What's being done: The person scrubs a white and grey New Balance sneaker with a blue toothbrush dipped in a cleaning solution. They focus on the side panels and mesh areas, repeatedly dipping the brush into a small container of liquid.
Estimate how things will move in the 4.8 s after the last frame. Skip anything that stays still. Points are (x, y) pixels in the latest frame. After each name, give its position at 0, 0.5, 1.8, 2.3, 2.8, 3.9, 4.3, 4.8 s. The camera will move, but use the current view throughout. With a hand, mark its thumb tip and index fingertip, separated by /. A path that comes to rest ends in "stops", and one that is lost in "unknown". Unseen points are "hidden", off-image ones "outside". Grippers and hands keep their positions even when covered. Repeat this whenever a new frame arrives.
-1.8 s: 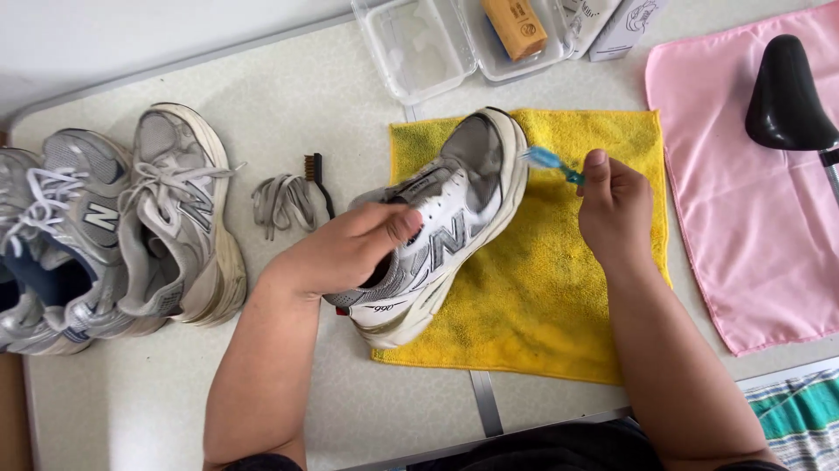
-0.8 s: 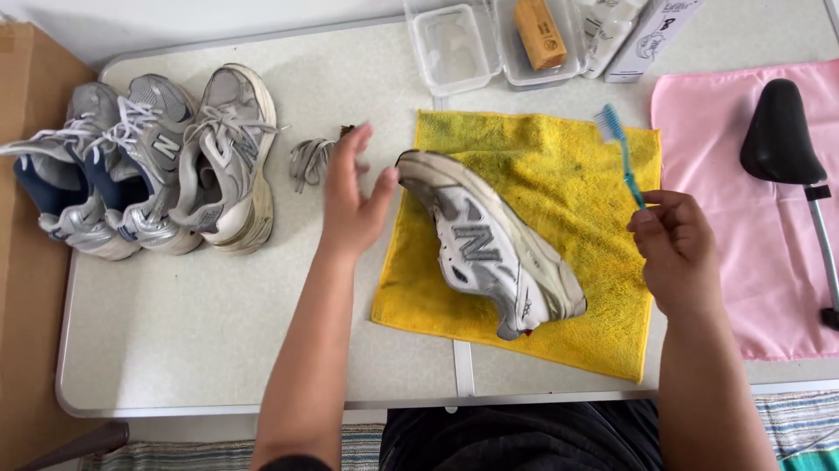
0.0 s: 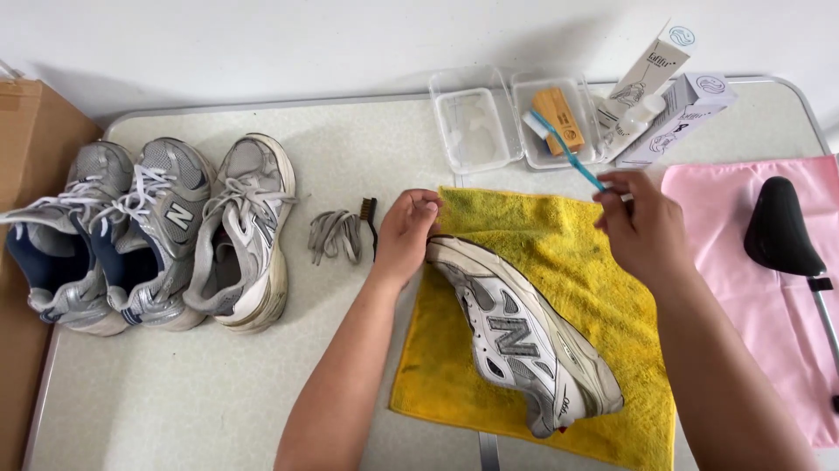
blue toothbrush: (574, 160) (632, 242) (605, 249) (622, 245) (510, 115) (513, 153) (531, 151) (619, 255)
left hand: (430, 205)/(435, 199) (441, 120)/(444, 133) (429, 140)/(424, 154) (438, 137)/(434, 148) (430, 140)/(432, 151) (435, 139)/(438, 131) (426, 129)/(429, 131) (456, 268)/(458, 231)
right hand: (608, 195)/(599, 180) (658, 282)/(652, 267) (638, 280)/(634, 266) (649, 275)/(646, 262) (545, 126)/(530, 119) (557, 139)/(539, 141) (586, 147)/(566, 145) (666, 290)/(656, 272)

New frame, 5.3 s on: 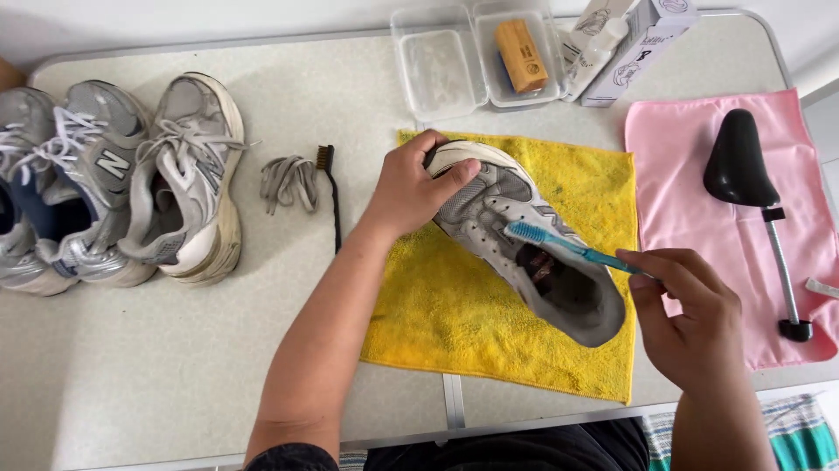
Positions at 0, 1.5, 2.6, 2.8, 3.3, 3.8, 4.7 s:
unlaced white and grey sneaker: (522, 238) (563, 267) (546, 270) (526, 281) (557, 220) (564, 218) (558, 215)
blue toothbrush: (585, 253) (614, 290) (591, 297) (583, 290) (604, 245) (620, 231) (626, 230)
left hand: (477, 164)/(463, 161) (535, 348)/(525, 249) (525, 343)/(511, 277) (483, 287)/(486, 249) (506, 242)/(512, 197) (535, 263)/(506, 193) (500, 220)/(510, 194)
right hand: (640, 276)/(625, 257) (634, 288)/(662, 284) (609, 293)/(636, 285) (596, 287)/(624, 280) (617, 241)/(648, 242) (640, 229)/(666, 230) (637, 228)/(671, 222)

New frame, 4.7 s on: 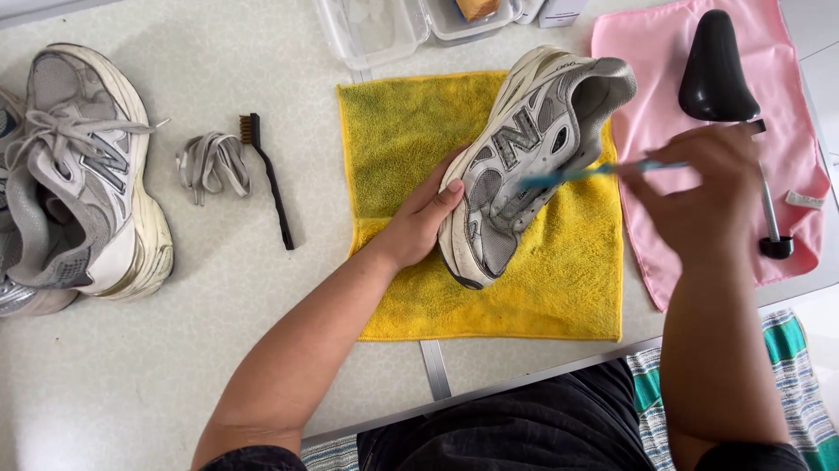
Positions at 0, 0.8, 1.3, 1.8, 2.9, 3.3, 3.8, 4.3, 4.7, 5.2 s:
blue toothbrush: (600, 170) (600, 174) (596, 176) (595, 171) (577, 188) (559, 196) (559, 200) (559, 194) (577, 183) (568, 195)
right hand: (612, 166)/(648, 155) (613, 169)/(648, 160) (606, 169)/(641, 155) (606, 167)/(639, 154) (588, 189)/(617, 171) (572, 194)/(592, 179) (570, 198)/(603, 186) (574, 191)/(602, 175) (587, 179)/(619, 169) (582, 189)/(604, 181)

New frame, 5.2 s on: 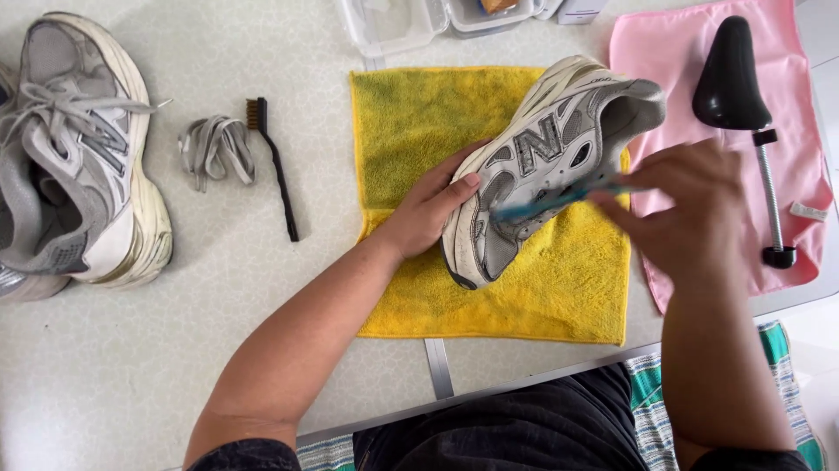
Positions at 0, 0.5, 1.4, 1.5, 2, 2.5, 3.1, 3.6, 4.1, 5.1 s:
blue toothbrush: (577, 195) (615, 178) (645, 157) (624, 174) (627, 161) (635, 158) (612, 169) (592, 165) (617, 144) (578, 186)
right hand: (591, 190)/(614, 182) (625, 171)/(657, 166) (659, 150)/(695, 144) (631, 172)/(672, 166) (639, 153)/(677, 148) (645, 147)/(679, 147) (626, 165)/(657, 165) (605, 169)/(640, 169) (624, 143)/(654, 143) (592, 189)/(623, 186)

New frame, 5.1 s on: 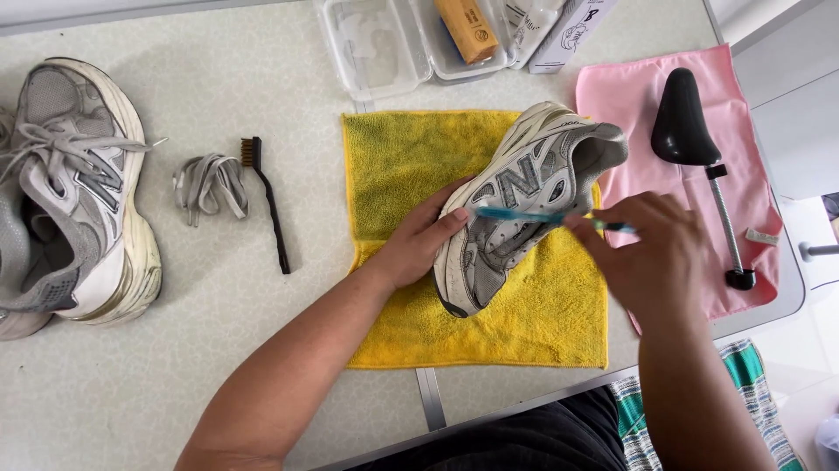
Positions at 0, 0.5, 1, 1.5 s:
blue toothbrush: (556, 218) (580, 204) (603, 223) (634, 191)
right hand: (568, 221)/(595, 218) (592, 204)/(617, 203) (608, 223)/(640, 215) (648, 188)/(676, 192)

